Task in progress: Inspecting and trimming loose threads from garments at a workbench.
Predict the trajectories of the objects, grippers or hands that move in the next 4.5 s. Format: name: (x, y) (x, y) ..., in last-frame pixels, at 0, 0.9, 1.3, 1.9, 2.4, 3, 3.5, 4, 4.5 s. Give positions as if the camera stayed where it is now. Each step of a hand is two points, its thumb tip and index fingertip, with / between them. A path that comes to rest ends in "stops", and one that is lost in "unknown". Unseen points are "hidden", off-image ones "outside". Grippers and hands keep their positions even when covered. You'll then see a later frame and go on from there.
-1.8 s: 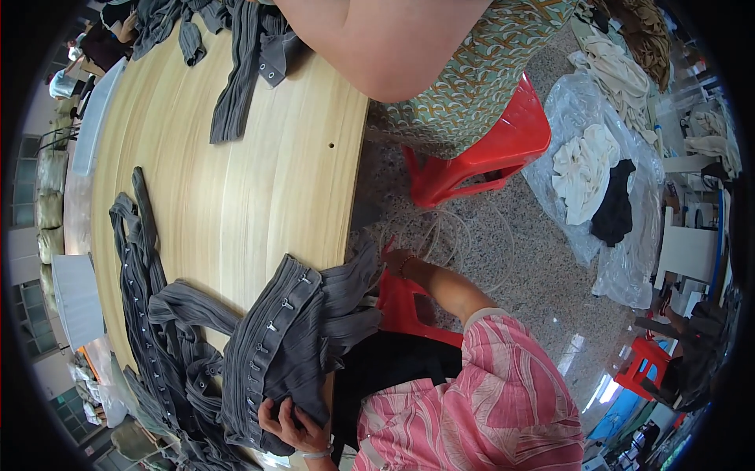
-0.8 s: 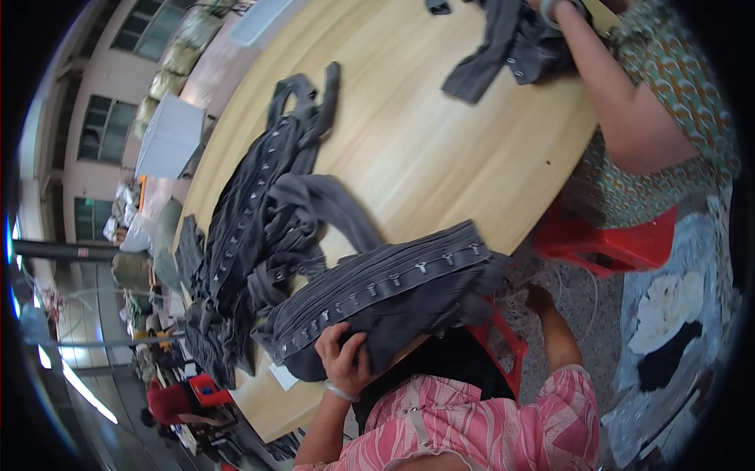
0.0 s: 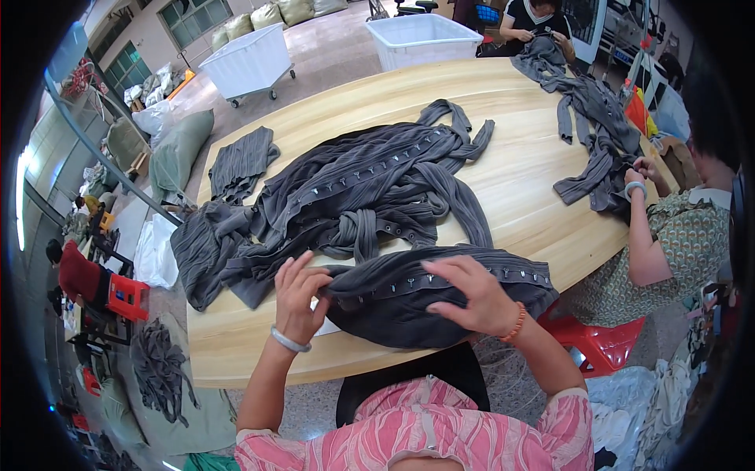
gray ribbed cardigan with metal hooks: (431, 294) (583, 234) (631, 193) (378, 248) (392, 263) (378, 255) (392, 251) (382, 255) (385, 248)
left hand: (325, 295)/(327, 281) (562, 244)/(548, 260) (645, 151)/(666, 184) (319, 341)/(294, 321) (269, 349)/(251, 317) (300, 338)/(295, 308) (296, 349)/(293, 341) (274, 302)/(267, 296) (304, 274)/(307, 257)
right hand: (436, 308)/(430, 270) (710, 133)/(699, 117) outside (415, 266)/(402, 234) (473, 348)/(465, 337) (464, 312)/(468, 293) (501, 334)/(493, 322) (493, 215)/(491, 196) (486, 260)/(497, 242)

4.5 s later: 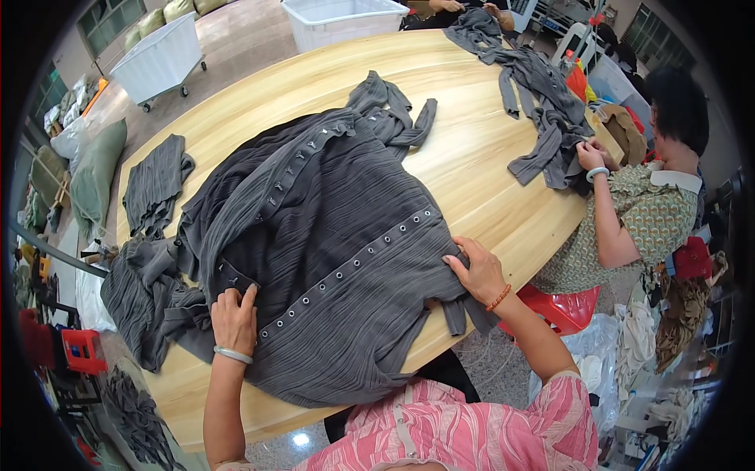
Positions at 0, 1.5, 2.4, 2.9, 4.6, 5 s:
gray ribbed cardigan with metal hooks: (336, 265) (324, 262) (325, 266) (312, 272) (335, 296) (339, 270)
left hand: (252, 309)/(251, 290) (267, 304)/(235, 295) (195, 335)/(195, 322) (185, 325)/(187, 314) (315, 376)/(319, 360) (329, 394)/(331, 380)
right hand: (448, 257)/(456, 236) (465, 236)/(466, 225) (424, 199)/(427, 186) (345, 119)/(336, 113) (477, 406)/(467, 412) (415, 376)/(406, 372)

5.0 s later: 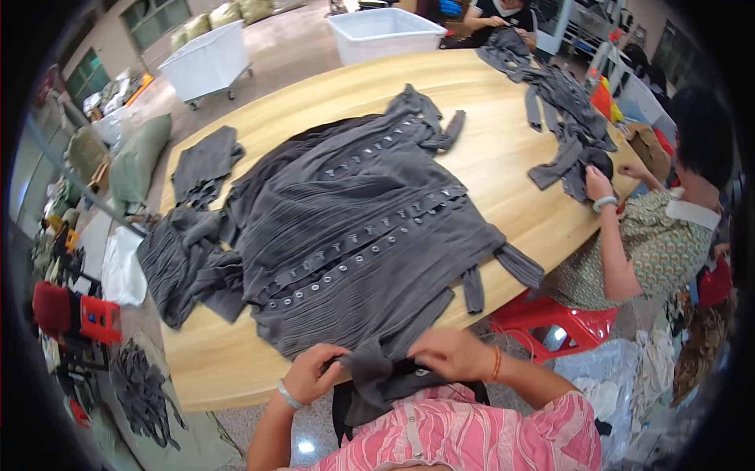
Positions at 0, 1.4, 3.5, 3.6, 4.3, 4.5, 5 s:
gray ribbed cardigan with metal hooks: (363, 247) (357, 250) (357, 265) (359, 266) (356, 253) (360, 255) (357, 243)
left hand: (338, 365)/(343, 353) (376, 345)/(358, 298) (277, 206)/(260, 199) (283, 210)/(271, 205) (258, 177)/(261, 174) (270, 170)/(277, 171) (242, 136)/(239, 123)
right hand: (423, 355)/(415, 349) (475, 250)/(467, 246) (393, 173)/(387, 148) (395, 180)/(390, 160) (424, 167)/(425, 162) (427, 175)/(428, 168) (432, 156)/(430, 150)

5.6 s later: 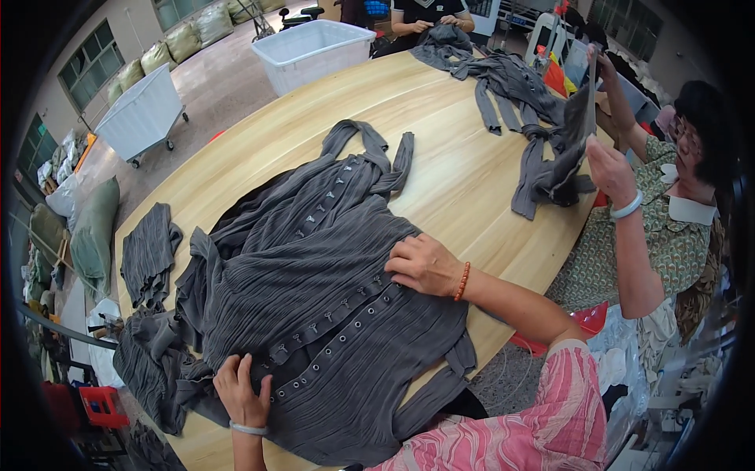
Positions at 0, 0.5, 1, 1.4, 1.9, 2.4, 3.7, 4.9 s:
gray ribbed cardigan with metal hooks: (330, 330) (331, 321) (329, 336) (341, 319) (330, 310) (331, 319) (335, 334) (314, 353)
left hand: (265, 379)/(243, 355) (251, 379)/(244, 363) (241, 397)/(240, 389) (255, 400)/(246, 392) (253, 407)/(245, 398) (256, 408)/(249, 395) (256, 411)/(248, 396) (266, 413)/(248, 402)
right hand: (395, 279)/(391, 269) (383, 272)/(376, 266) (411, 273)/(402, 274) (403, 278)/(408, 251) (400, 276)/(407, 260) (409, 278)/(412, 268) (413, 293)/(410, 271) (420, 259)/(412, 251)

